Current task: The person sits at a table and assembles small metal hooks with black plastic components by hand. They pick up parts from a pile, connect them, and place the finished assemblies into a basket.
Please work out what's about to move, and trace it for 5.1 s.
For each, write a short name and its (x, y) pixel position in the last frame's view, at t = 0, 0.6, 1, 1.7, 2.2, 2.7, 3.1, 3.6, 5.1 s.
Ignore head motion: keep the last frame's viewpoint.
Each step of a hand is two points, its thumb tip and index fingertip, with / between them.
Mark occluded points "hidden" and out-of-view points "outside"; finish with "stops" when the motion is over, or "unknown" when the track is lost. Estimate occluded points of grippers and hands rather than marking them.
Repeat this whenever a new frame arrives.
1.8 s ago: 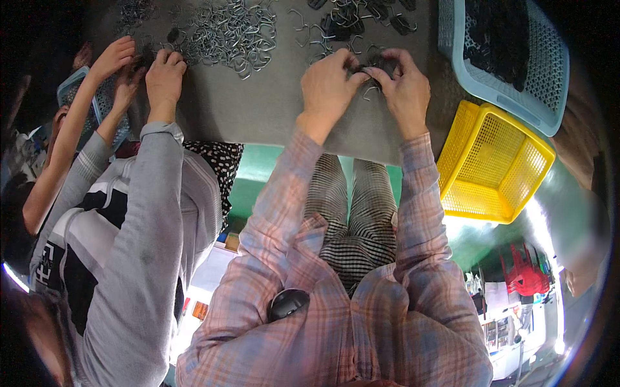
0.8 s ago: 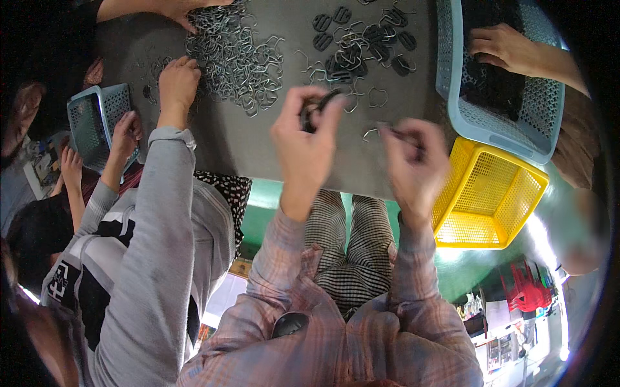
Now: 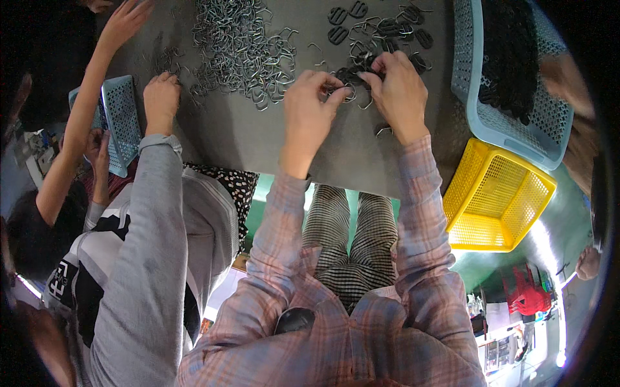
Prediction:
bunch of black plastic buckles: (327, 89) (321, 78) (314, 77) (329, 36) (322, 56) (330, 77) (335, 10) (356, 56) (352, 31)
bunch of black plastic buckles: (381, 70) (397, 83) (378, 95) (401, 87) (419, 81) (416, 67) (404, 56) (418, 66) (421, 92)
left hand: (346, 93)/(335, 84) (325, 76)/(324, 62) (312, 77)/(316, 61) (343, 37)/(340, 31) (328, 54)/(326, 44) (349, 69)/(343, 50) (348, 11)/(335, 4) (364, 60)/(353, 52) (354, 33)/(349, 33)
right hand: (368, 77)/(379, 66) (382, 71)/(379, 68) (358, 102)/(367, 96) (359, 16)/(383, 4) (405, 83)/(402, 80) (407, 67)/(414, 61) (394, 56)/(402, 46) (409, 66)/(420, 63) (396, 71)/(394, 79)

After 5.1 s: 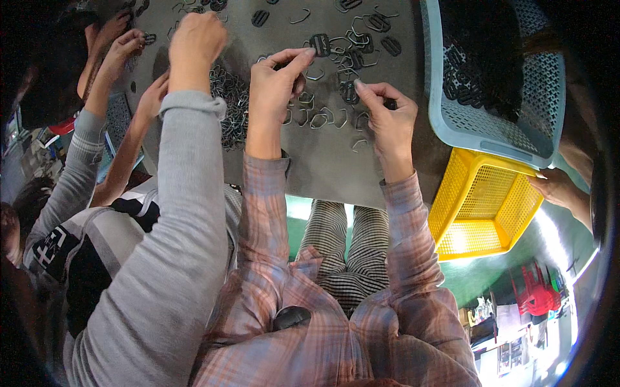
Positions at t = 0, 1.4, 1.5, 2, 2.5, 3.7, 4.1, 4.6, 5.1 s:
bunch of black plastic buckles: (312, 50) outside outside (353, 5) (320, 55) (302, 102) (284, 87) hidden hidden
bunch of black plastic buckles: (387, 103) (387, 35) (397, 54) (397, 55) (396, 118) (373, 86) (370, 110) hidden hidden
left hand: (313, 53)/(311, 52) outside outside (371, 7)/outside (345, 54)/(334, 49) (304, 84)/(311, 78) (309, 71)/(300, 67) (416, 16)/(419, 0) (293, 112)/(285, 83)
right hand: (359, 85)/(360, 93) (373, 32)/(387, 30) (374, 46)/(391, 37) (389, 50)/(406, 49) (386, 119)/(384, 98) (353, 82)/(358, 83) (357, 107)/(370, 91) (475, 167)/(521, 159) (338, 53)/(378, 27)

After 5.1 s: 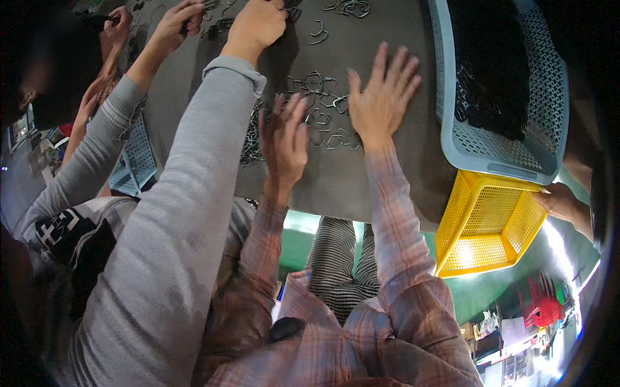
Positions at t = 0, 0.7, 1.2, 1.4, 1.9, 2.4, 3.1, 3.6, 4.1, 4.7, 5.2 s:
pile of black buckles and hooks: hidden hidden outside (334, 2) (303, 1) (342, 53) stops
bunch of black plastic buckles: hidden hidden hidden hidden hidden hidden (354, 46) (295, 15) (297, 25) (299, 39) (338, 75)
left hand: (306, 126)/(299, 99) (275, 76)/(257, 66) (333, 77)/(306, 47) (318, 68)/(286, 43) (327, 37)/(285, 6) (326, 99)/(326, 82) (352, 48)/(348, 35) (302, 16)/(294, 11) outside (303, 22)/(312, 24) (352, 78)/(339, 72)
right hand: (347, 71)/(383, 46) (293, 130)/(299, 95) outside outside outside (390, 115)/(387, 107) (371, 58)/(377, 46) outside/(374, 4) (385, 8)/(410, 14) (359, 1)/(361, 12) (364, 94)/(387, 98)

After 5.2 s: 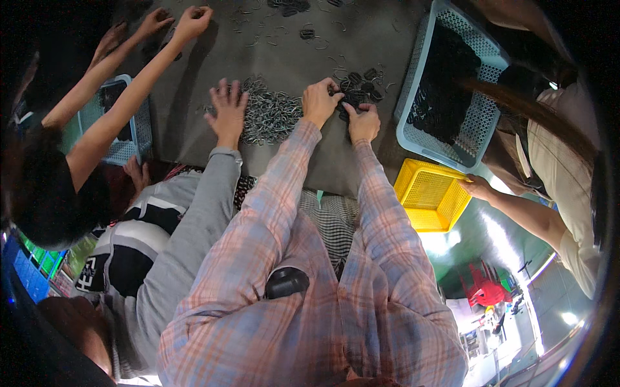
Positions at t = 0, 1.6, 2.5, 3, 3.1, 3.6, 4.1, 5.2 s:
bunch of black plastic buckles: (332, 89) (330, 108) (336, 109) (312, 96) (302, 84) (329, 76) (334, 68) hidden
bunch of black plastic buckles: hidden hidden (363, 132) (340, 129) (341, 131) (370, 90) (356, 111) (354, 114)
left hand: (343, 94)/(333, 87) (341, 114)/(335, 93) (337, 114)/(334, 103) (317, 89)/(315, 83) (319, 86)/(309, 78) (336, 67)/(334, 61) (344, 66)/(344, 61) (339, 83)/(334, 75)
right hand: (347, 105)/(362, 109) (388, 155)/(395, 143) (345, 130)/(353, 127) (328, 130)/(338, 125) (328, 129)/(336, 127) (358, 85)/(370, 87) (357, 103)/(359, 100) (342, 111)/(350, 112)

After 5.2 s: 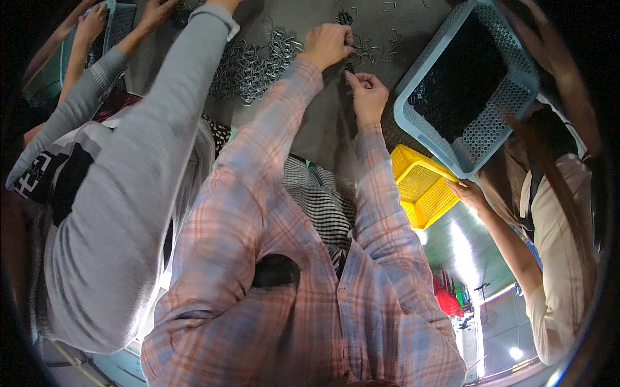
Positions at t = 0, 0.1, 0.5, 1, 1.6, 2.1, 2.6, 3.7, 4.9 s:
bunch of black plastic buckles: hidden hidden (320, 22) (344, 9) hidden hidden hidden hidden hidden
bunch of black plastic buckles: (360, 81) (361, 81) (365, 92) (453, 89) hidden hidden hidden hidden hidden
left hand: (354, 46)/(351, 37) (351, 41)/(346, 36) (330, 8)/(333, 11) (366, 19)/(358, 11) (299, 13)/outside outside (318, 1)/outside outside (281, 47)/(284, 63)
right hand: (349, 74)/(356, 78) (349, 72)/(353, 77) (368, 82)/(367, 82) (452, 92)/(459, 86) (377, 30)/(408, 24) (291, 73)/(294, 45) outside (382, 35)/(400, 27) outside

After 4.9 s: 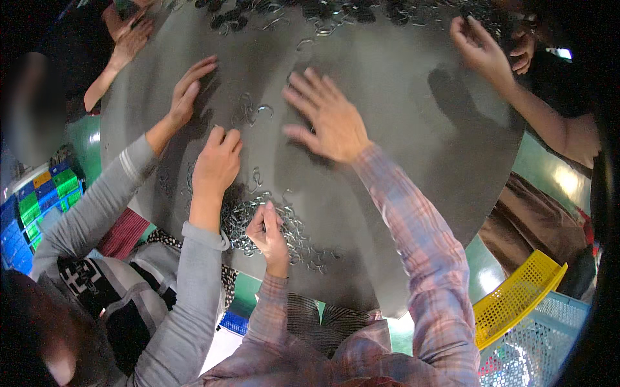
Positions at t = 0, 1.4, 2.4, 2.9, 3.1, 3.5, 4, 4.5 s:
bunch of black plastic buckles: hidden hidden (209, 140) (272, 229) (283, 236) (266, 220) (285, 260) (247, 260)
black plastic buckle: hidden hidden (320, 182) (342, 212) (343, 221) (329, 228) hidden hidden
left hand: (269, 206)/(275, 223) (323, 170)/(311, 162) (223, 140)/(212, 135) (282, 229)/(282, 221) (292, 234)/(290, 224) (262, 232)/(267, 225) (277, 246)/(284, 248) (240, 244)/(244, 261)
right hand: (294, 125)/(295, 90) (292, 131)/(292, 107) (316, 186)/(325, 176) (337, 212)/(344, 210) (342, 220)/(347, 217) (329, 231)/(334, 226) (300, 271)/(307, 261) (256, 229)/(267, 201)

